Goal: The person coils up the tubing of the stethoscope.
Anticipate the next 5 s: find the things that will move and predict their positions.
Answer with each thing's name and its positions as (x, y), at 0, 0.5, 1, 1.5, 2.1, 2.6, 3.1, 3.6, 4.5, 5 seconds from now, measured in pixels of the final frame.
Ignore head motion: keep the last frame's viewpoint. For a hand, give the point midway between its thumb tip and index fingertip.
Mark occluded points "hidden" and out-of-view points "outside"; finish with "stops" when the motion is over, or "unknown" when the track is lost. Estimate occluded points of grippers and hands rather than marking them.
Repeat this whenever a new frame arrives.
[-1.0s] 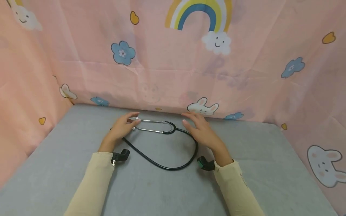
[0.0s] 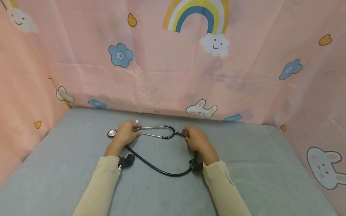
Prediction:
black and silver stethoscope: (174, 132) (178, 125) (178, 124) (183, 118) (186, 116) (194, 128) (202, 140) (202, 136) (174, 93) (167, 93)
left hand: (147, 129) (151, 125) (149, 117) (152, 117) (154, 116) (161, 120) (174, 127) (182, 129) (161, 108) (153, 105)
right hand: (188, 134) (193, 126) (197, 128) (212, 118) (220, 110) (219, 107) (201, 112) (191, 113) (168, 121) (168, 125)

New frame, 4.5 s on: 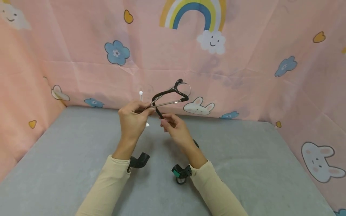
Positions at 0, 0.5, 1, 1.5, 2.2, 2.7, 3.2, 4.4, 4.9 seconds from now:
black and silver stethoscope: (172, 91) (165, 91) (172, 114) (185, 121) (197, 130) (175, 98) (186, 111) (188, 116) (185, 112)
left hand: (159, 106) (151, 103) (170, 114) (178, 124) (183, 129) (160, 106) (171, 116) (174, 120) (171, 114)
right hand: (166, 119) (166, 123) (177, 116) (189, 112) (208, 108) (180, 120) (192, 109) (193, 106) (183, 115)

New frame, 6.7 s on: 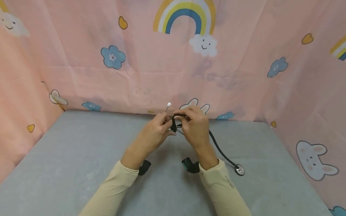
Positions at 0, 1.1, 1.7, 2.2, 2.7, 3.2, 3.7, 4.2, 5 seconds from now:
black and silver stethoscope: (176, 125) (184, 131) (185, 129) (164, 106) (159, 102) (167, 116) (169, 124) (176, 128) (183, 135)
left hand: (179, 130) (180, 129) (178, 126) (156, 108) (152, 105) (165, 117) (172, 127) (173, 130) (179, 133)
right hand: (179, 114) (186, 113) (187, 116) (162, 126) (156, 132) (172, 124) (174, 123) (180, 123) (185, 119)

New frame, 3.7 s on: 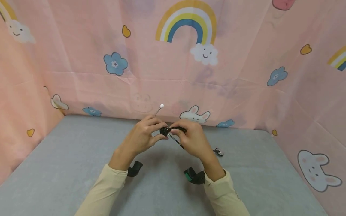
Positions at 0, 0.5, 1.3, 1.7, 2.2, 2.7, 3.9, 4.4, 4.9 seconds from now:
black and silver stethoscope: (170, 131) (177, 135) (184, 142) (183, 139) (174, 122) (164, 110) (168, 122) (169, 124) (168, 129)
left hand: (173, 133) (174, 136) (179, 140) (180, 139) (172, 125) (160, 113) (172, 122) (174, 124) (172, 130)
right hand: (175, 130) (181, 129) (186, 125) (187, 121) (183, 122) (159, 133) (174, 125) stops

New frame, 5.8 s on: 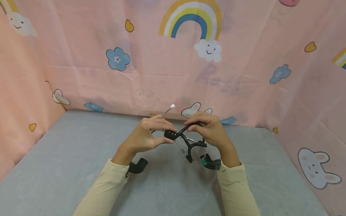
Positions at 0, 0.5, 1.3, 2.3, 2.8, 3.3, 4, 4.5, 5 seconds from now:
black and silver stethoscope: (182, 137) (182, 133) (172, 114) (156, 98) (156, 101) (152, 97) (142, 91) (158, 101) (180, 122)
left hand: (179, 137) (182, 135) (171, 119) (154, 104) (156, 106) (153, 103) (144, 98) (158, 106) (181, 121)
right hand: (191, 127) (190, 119) (186, 118) (163, 131) (168, 131) (169, 128) (168, 128) (175, 128) (194, 116)

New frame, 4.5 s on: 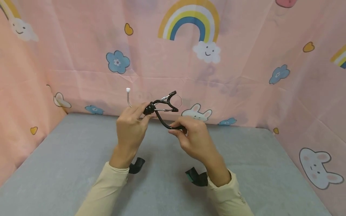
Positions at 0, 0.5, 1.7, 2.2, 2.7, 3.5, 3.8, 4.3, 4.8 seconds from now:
black and silver stethoscope: (158, 103) (179, 123) (186, 132) (186, 130) (186, 131) (160, 100) (158, 102) (160, 107) (169, 118)
left hand: (157, 108) (181, 123) (187, 135) (185, 132) (188, 131) (162, 104) (160, 104) (162, 107) (172, 117)
right hand: (175, 130) (193, 117) (196, 114) (199, 112) (197, 114) (180, 122) (171, 131) (170, 132) (177, 126)

